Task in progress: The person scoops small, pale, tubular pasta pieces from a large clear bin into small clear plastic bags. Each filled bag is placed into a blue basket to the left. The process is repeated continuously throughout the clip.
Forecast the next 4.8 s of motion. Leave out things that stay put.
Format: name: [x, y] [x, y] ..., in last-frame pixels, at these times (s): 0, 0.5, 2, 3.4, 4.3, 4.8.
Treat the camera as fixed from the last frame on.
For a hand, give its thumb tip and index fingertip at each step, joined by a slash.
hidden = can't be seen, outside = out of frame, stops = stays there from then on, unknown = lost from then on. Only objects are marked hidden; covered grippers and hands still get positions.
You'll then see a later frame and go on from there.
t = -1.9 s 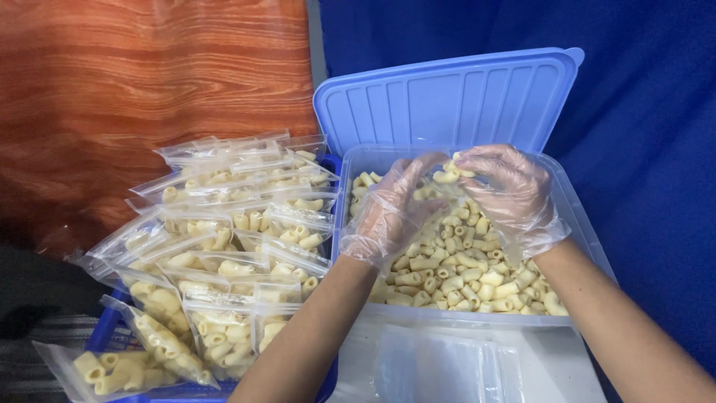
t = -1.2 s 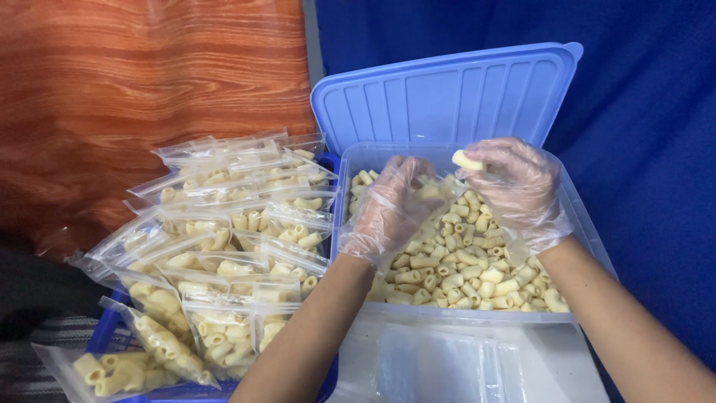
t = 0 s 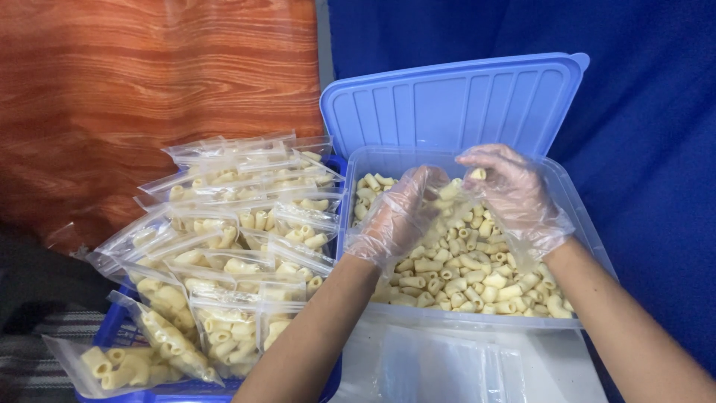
small clear zip bag: [444, 206] [439, 212] [434, 223] [430, 215] [430, 219] [452, 203]
handful of pale pasta tubes: [456, 186] [448, 190] hidden [428, 208] [429, 219] [450, 204]
left hand: [443, 212]/[445, 186] [435, 186]/[436, 181] [430, 227]/[430, 220] [434, 218]/[432, 201] [429, 198]/[439, 197] [456, 238]/[448, 195]
right hand: [458, 188]/[460, 159] [451, 191]/[454, 176] [434, 225]/[457, 208] [446, 216]/[439, 202] [457, 220]/[446, 203] [471, 180]/[471, 171]

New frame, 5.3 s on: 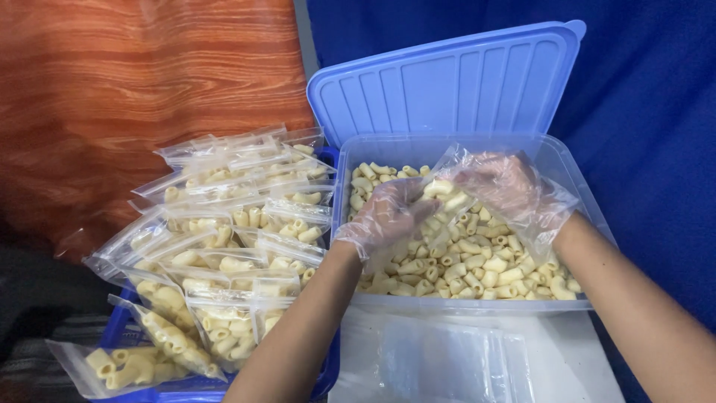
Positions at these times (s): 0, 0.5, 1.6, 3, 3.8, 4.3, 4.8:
small clear zip bag: [445, 195] [441, 194] [419, 183] [431, 186] [432, 192] [429, 189] [423, 185]
handful of pale pasta tubes: [444, 196] [441, 194] [414, 186] [425, 191] [427, 199] [424, 196] [419, 192]
left hand: [437, 207]/[441, 196] [432, 196]/[429, 206] [426, 185]/[420, 180] [410, 194]/[407, 186] [413, 194]/[414, 182] [418, 192]/[414, 177] [417, 187]/[413, 175]
right hand: [448, 178]/[450, 165] [444, 179]/[446, 165] [436, 248]/[429, 222] [447, 179]/[443, 172] [442, 176]/[444, 160] [443, 175]/[451, 160] [442, 190]/[440, 160]

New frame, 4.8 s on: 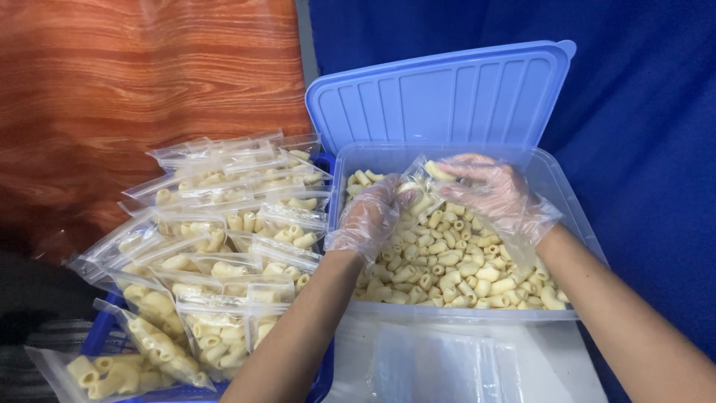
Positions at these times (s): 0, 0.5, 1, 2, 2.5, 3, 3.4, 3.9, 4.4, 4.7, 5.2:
curved pale pasta tube: [439, 171] [445, 170] [447, 169] [454, 171] [445, 179] [439, 181] [440, 179] [436, 173] [430, 169] [436, 178] [429, 181]
left hand: [416, 194]/[411, 182] [416, 193]/[412, 183] [408, 194]/[403, 188] [410, 193]/[406, 181] [409, 194]/[406, 182] [410, 184]/[411, 184] [410, 182]/[415, 178] [405, 178]/[409, 174] [406, 175]/[412, 178] [409, 182]/[414, 182] [412, 181]/[418, 180]
right hand: [440, 197]/[439, 168] [441, 185]/[440, 162] [443, 179]/[450, 161] [455, 190]/[456, 168] [448, 195]/[451, 169] [443, 190]/[455, 168] [449, 190]/[449, 165] [438, 195]/[451, 137] [430, 193]/[439, 152] [436, 201]/[442, 157] [433, 194]/[433, 174]

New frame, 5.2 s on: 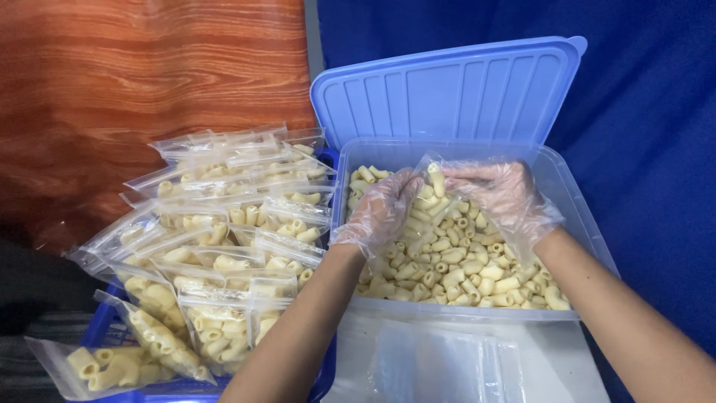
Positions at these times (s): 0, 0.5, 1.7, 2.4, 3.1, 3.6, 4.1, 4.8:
small clear zip bag: [427, 199] [423, 210] [421, 208] [417, 203] [415, 204] [412, 206] [414, 212] [420, 215]
handful of pale pasta tubes: [425, 203] [422, 212] [418, 212] [415, 211] [413, 211] [411, 211] [413, 217] [418, 221]
curved pale pasta tube: [436, 179] hidden hidden [426, 177] [419, 184] [418, 188] hidden hidden
left hand: [419, 179]/[424, 178] [423, 177]/[424, 186] [414, 185]/[419, 191] [407, 175]/[410, 186] [409, 172]/[413, 181] [417, 169]/[420, 177] [420, 177]/[425, 185] [420, 181]/[428, 187]
right hand: [440, 192]/[440, 172] [432, 202]/[430, 188] [417, 220]/[419, 201] [418, 200]/[431, 167] [424, 204]/[424, 172] [419, 210]/[424, 170] [415, 217]/[415, 191] [421, 200]/[427, 189]

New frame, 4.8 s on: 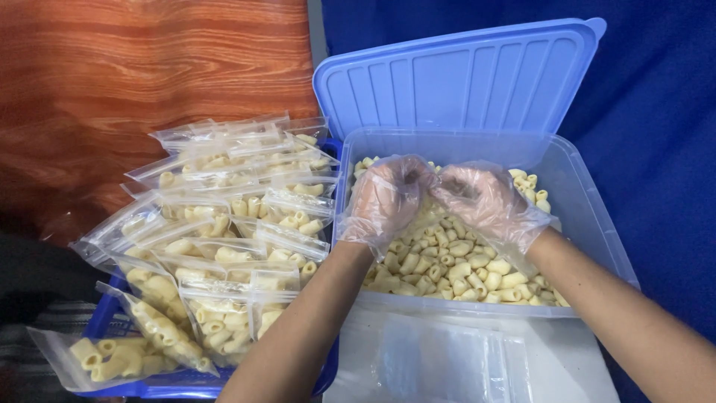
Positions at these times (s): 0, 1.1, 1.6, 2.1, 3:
left hand: [427, 175]/[434, 181] [424, 183]/[430, 182] [420, 171]/[423, 174] [423, 174]/[431, 175] [441, 189]/[442, 181]
right hand: [428, 195]/[434, 183] [442, 189]/[440, 188] [461, 188]/[471, 199] [453, 188]/[468, 199] [452, 187]/[457, 199]

